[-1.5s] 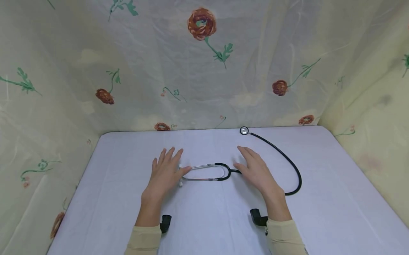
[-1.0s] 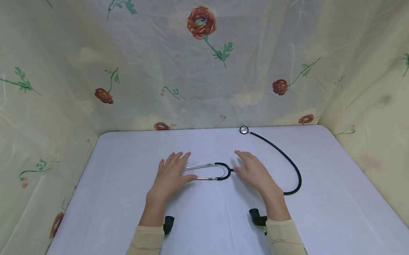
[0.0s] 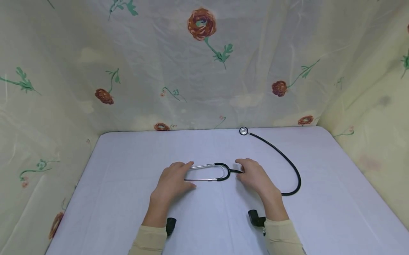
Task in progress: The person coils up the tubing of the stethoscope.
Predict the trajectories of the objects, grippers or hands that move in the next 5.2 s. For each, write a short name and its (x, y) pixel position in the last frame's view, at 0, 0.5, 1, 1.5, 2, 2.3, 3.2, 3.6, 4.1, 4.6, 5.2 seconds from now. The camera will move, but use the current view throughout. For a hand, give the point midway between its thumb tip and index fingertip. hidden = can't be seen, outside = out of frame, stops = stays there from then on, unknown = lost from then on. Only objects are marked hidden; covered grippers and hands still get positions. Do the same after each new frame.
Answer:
black and silver stethoscope: (230, 171) (229, 174) (229, 175) (227, 174) (226, 172) (227, 171) (227, 170) (223, 168) (221, 164) (224, 163) (247, 178)
left hand: (202, 171) (201, 174) (205, 175) (206, 178) (207, 180) (207, 180) (208, 178) (207, 176) (205, 175) (208, 176) (229, 188)
right hand: (243, 165) (245, 173) (245, 174) (244, 173) (242, 171) (243, 170) (246, 170) (256, 174) (259, 166) (247, 162) (244, 157)

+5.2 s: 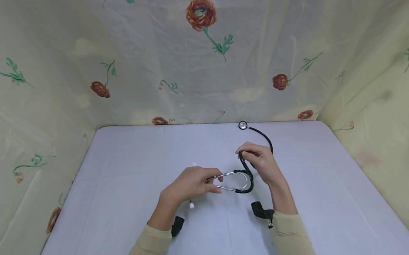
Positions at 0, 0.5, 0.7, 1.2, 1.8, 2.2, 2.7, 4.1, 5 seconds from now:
black and silver stethoscope: (246, 174) (240, 172) (239, 171) (230, 165) (221, 157) (212, 153) (206, 154) (223, 167) (236, 178)
left hand: (228, 183) (229, 181) (228, 179) (221, 174) (214, 167) (207, 164) (202, 164) (217, 175) (230, 186)
right hand: (243, 152) (227, 162) (227, 165) (227, 168) (224, 173) (221, 174) (226, 177) (234, 157) (234, 158)

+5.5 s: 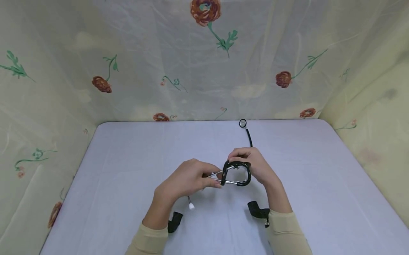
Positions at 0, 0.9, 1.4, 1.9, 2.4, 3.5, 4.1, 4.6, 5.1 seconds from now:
black and silver stethoscope: (234, 172) (220, 157) (209, 149) (210, 153) (213, 159) (232, 182) (232, 176) (224, 161) (207, 145)
left hand: (228, 180) (215, 169) (208, 160) (210, 159) (212, 167) (227, 188) (229, 183) (223, 171) (212, 155)
right hand: (234, 158) (228, 161) (222, 165) (222, 174) (222, 172) (234, 162) (234, 162) (231, 158) (228, 158)

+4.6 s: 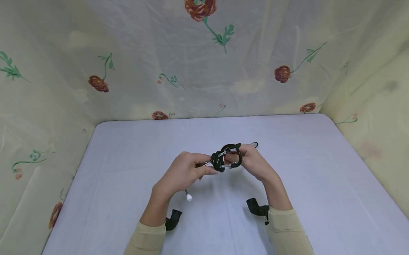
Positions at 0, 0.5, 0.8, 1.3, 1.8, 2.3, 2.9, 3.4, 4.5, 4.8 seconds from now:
black and silver stethoscope: (223, 159) (206, 142) (200, 142) (193, 141) (203, 152) (224, 170) (229, 176) (228, 172) (210, 146) (209, 145)
left hand: (222, 169) (210, 152) (204, 152) (199, 152) (207, 159) (222, 176) (226, 183) (225, 178) (214, 155) (213, 154)
right hand: (230, 156) (227, 156) (225, 161) (224, 170) (224, 168) (233, 156) (235, 154) (237, 157) (226, 156) (224, 155)

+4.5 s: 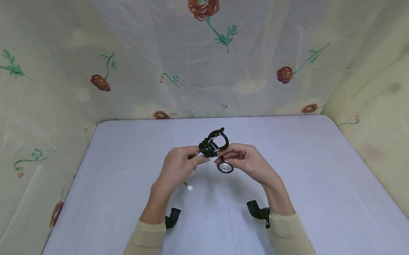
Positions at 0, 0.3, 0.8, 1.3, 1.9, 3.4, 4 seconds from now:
black and silver stethoscope: (212, 147) (210, 146) (214, 145) (217, 147) (217, 148) (214, 155) (213, 160)
left hand: (216, 155) (215, 154) (217, 155) (220, 156) (220, 156) (214, 163) (209, 167)
right hand: (228, 156) (225, 155) (226, 149) (228, 147) (228, 144) (233, 150) (232, 158)

